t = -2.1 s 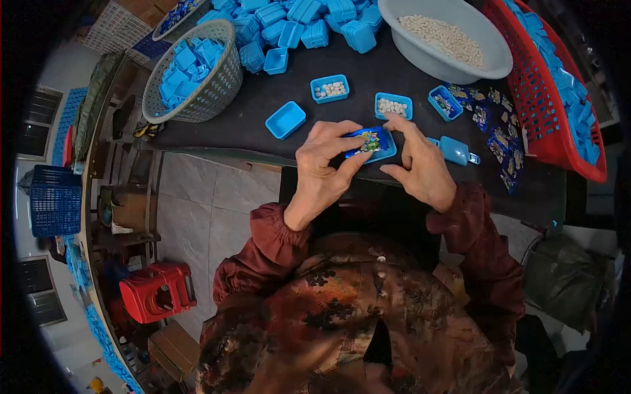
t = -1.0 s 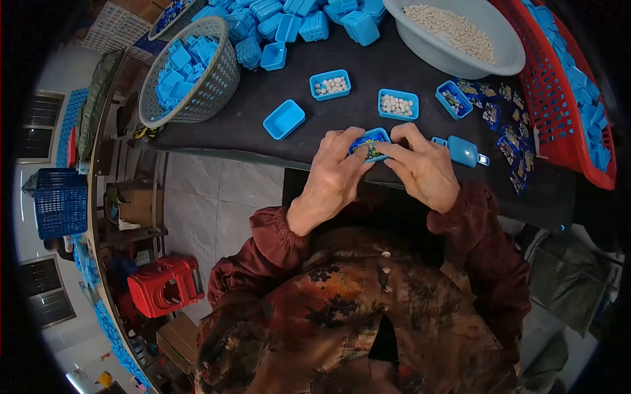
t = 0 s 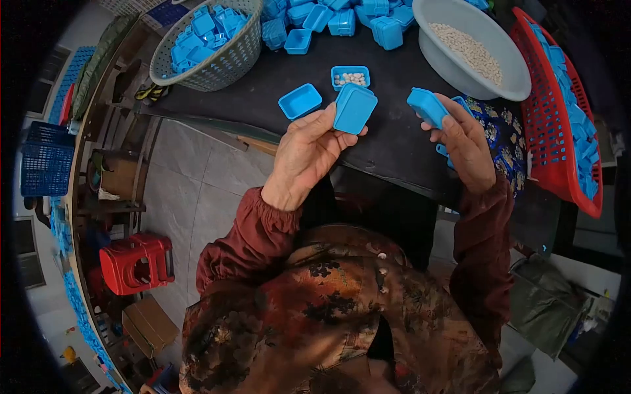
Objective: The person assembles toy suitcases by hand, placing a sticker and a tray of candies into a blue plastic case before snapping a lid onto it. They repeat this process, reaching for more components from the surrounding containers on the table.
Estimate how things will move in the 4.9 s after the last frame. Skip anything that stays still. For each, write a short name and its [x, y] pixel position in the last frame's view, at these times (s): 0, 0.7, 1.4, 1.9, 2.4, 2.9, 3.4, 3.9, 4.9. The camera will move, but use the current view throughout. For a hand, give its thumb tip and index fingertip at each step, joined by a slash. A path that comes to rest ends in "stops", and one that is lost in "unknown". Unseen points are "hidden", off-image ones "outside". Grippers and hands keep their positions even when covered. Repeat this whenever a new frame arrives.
blue plastic case half for sticker: [354, 108] [402, 134] [397, 138] [389, 132] [390, 133] [390, 132] [421, 140] [421, 140] [441, 144]
dark blue sticker packet: hidden [399, 133] [397, 134] [392, 132] [393, 132] [393, 132] [423, 140] [424, 141] hidden
blue tray of white candies: [428, 106] [402, 147] hidden hidden hidden hidden hidden hidden hidden
blue lid with handle: hidden hidden hidden hidden hidden [193, 27] [361, 138] [364, 138] [434, 141]
left hand: [327, 103]/[354, 107] [388, 148]/[398, 131] [385, 148]/[394, 130] [290, 47]/[284, 24] [195, 56]/[201, 49] [179, 41]/[182, 24] [334, 148]/[350, 130] [347, 152]/[356, 129] [419, 150]/[440, 132]
right hand: [444, 117]/[431, 98] [404, 155]/[421, 102] [398, 159]/[404, 107] [398, 152]/[399, 114] [398, 153]/[400, 114] [399, 150]/[400, 114] [427, 162]/[431, 125] [423, 161]/[421, 132] [421, 164]/[461, 112]

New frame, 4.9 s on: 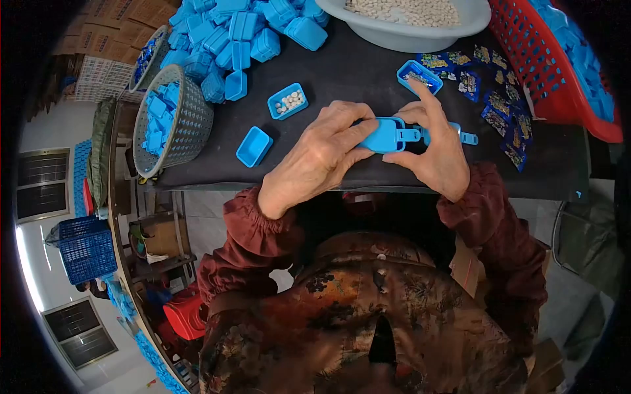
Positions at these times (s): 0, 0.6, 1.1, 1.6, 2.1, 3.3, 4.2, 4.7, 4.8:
blue lid with handle: [381, 136] [386, 133] [383, 133] [385, 136] [379, 135] [383, 133] [379, 137] [375, 138] [372, 147]
left hand: [368, 153]/[381, 123] [377, 152]/[387, 121] [374, 154]/[384, 124] [360, 162]/[374, 125] [369, 146]/[382, 129] [370, 154]/[384, 123] [370, 157]/[378, 131] [373, 152]/[373, 119] [370, 169]/[378, 129]
right hand: [389, 159]/[408, 82] [388, 157]/[404, 86] [389, 156]/[398, 93] [388, 158]/[384, 107] [388, 156]/[384, 111] [385, 159]/[403, 75] [385, 160]/[376, 102] [378, 157]/[367, 114] [380, 159]/[361, 116]

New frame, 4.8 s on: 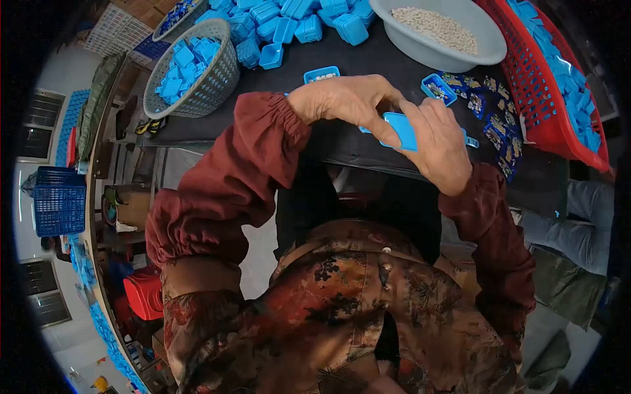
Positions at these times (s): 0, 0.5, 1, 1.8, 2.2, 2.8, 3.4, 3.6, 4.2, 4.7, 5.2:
blue plastic case half for sticker: hidden [403, 170] [428, 161] [434, 169] [424, 188] [405, 162] [401, 158] [413, 156] [428, 200] [407, 149] hidden
blue tray of white candies: hidden [410, 152] [423, 141] [420, 157] [416, 175] [404, 148] [389, 140] [401, 144] [423, 197] [399, 145] hidden
blue lid with handle: [398, 130] [414, 186] [435, 171] [447, 172] [430, 171] [409, 169] [409, 168] [427, 162] [435, 202] hidden hidden
blue lid with handle: [464, 138] [464, 138] [464, 138] [464, 138] [464, 138] [464, 138] [464, 138] [464, 138] [464, 138] [464, 138] [448, 131]
left hand: [395, 147]/[403, 119] [401, 175]/[410, 133] [420, 192]/[409, 141] [427, 171]/[420, 136] [401, 190]/[410, 152] [388, 160]/[398, 116] [422, 178]/[429, 120] [418, 166]/[418, 130] [412, 200]/[426, 166] [399, 164]/[406, 115] outside
right hand: [401, 144]/[399, 100] [400, 186]/[426, 132] [437, 175]/[424, 123] [468, 125]/[433, 95] [432, 127]/[420, 120] [415, 174]/[404, 127] [405, 174]/[396, 130] [471, 132]/[453, 109] [440, 128]/[419, 129] [432, 120]/[431, 116] [460, 132]/[461, 129]

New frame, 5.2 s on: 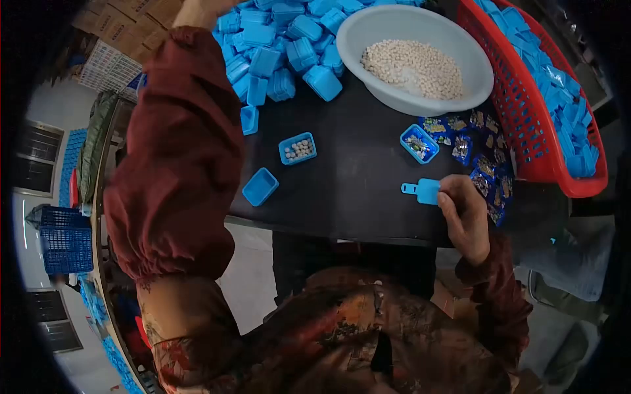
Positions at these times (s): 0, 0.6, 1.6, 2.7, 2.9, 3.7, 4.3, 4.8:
blue lid with handle: [428, 191] [428, 192] [433, 190] [367, 208] [368, 205] [376, 208] [370, 209] [372, 211]
blue case half with sticker packet: [419, 144] [414, 146] [362, 214] [367, 222] [366, 221] hidden hidden hidden
left hand: outside [298, 174]/[294, 149] [350, 224]/[352, 202] [362, 224]/[366, 201] [360, 225]/[367, 200] [366, 222]/[377, 198] [363, 226]/[361, 205] [354, 230]/[361, 203]
right hand: [439, 196]/[440, 192] [420, 164]/[425, 142] [442, 206]/[436, 171] [377, 224]/[389, 167] [378, 223]/[385, 172] [376, 224]/[378, 184] [378, 224]/[372, 193] [375, 230]/[366, 195]

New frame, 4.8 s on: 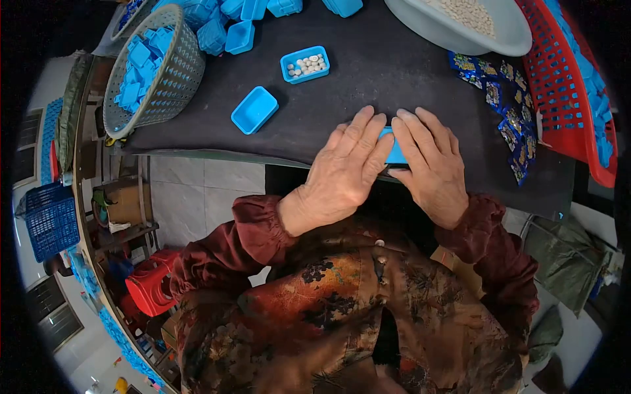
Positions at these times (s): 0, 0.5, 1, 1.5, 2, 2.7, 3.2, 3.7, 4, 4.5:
blue lid with handle: [393, 146] [371, 154] [355, 126] [424, 138] [421, 139] [421, 135] [382, 27] [387, 83] [403, 116] [353, 66]
blue case half with sticker packet: hidden hidden [356, 143] [423, 154] [422, 152] [421, 149] [385, 46] [390, 95] [403, 131] [365, 79]
blue tray of white candies: [305, 64] [305, 64] [390, 128] [422, 157] [420, 157] [424, 155] [395, 71] [399, 110] [406, 138] [389, 122]
left hand: [372, 167]/[387, 134] [354, 174]/[362, 144] [342, 149]/[342, 117] [409, 156]/[427, 128] [407, 159]/[431, 129] [402, 155]/[428, 125] [367, 64]/[375, 31] [382, 119]/[379, 73] [382, 134]/[402, 107] [338, 77]/[362, 73]
right hand: [396, 169]/[394, 124] [369, 90]/[357, 34] [396, 141]/[398, 75] [416, 159]/[459, 84] [417, 158]/[447, 91] [419, 154]/[444, 88] [469, 114]/[465, 80] [443, 133]/[451, 89] [406, 146]/[426, 80] [396, 140]/[418, 70]

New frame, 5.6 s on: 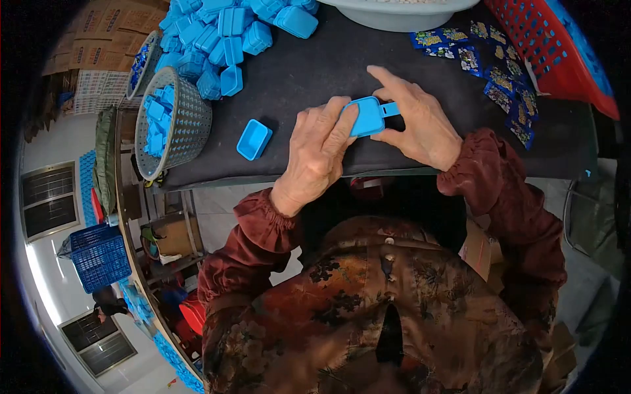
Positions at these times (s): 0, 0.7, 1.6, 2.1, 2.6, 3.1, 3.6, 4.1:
blue lid with handle: [365, 116] [361, 116] [360, 116] [356, 113] [360, 116] [355, 120] [356, 117] [349, 126]
left hand: [350, 140]/[359, 108] [353, 141]/[353, 110] [352, 140]/[354, 111] [350, 139]/[348, 106] [350, 139]/[355, 111] [347, 135]/[349, 104] [349, 140]/[348, 104] [350, 135]/[341, 108]
right hand: [377, 136]/[370, 67] [369, 139]/[359, 68] [369, 137]/[354, 79] [369, 136]/[353, 82] [371, 141]/[354, 92] [375, 140]/[356, 88] [369, 140]/[355, 85] [358, 150]/[323, 78]

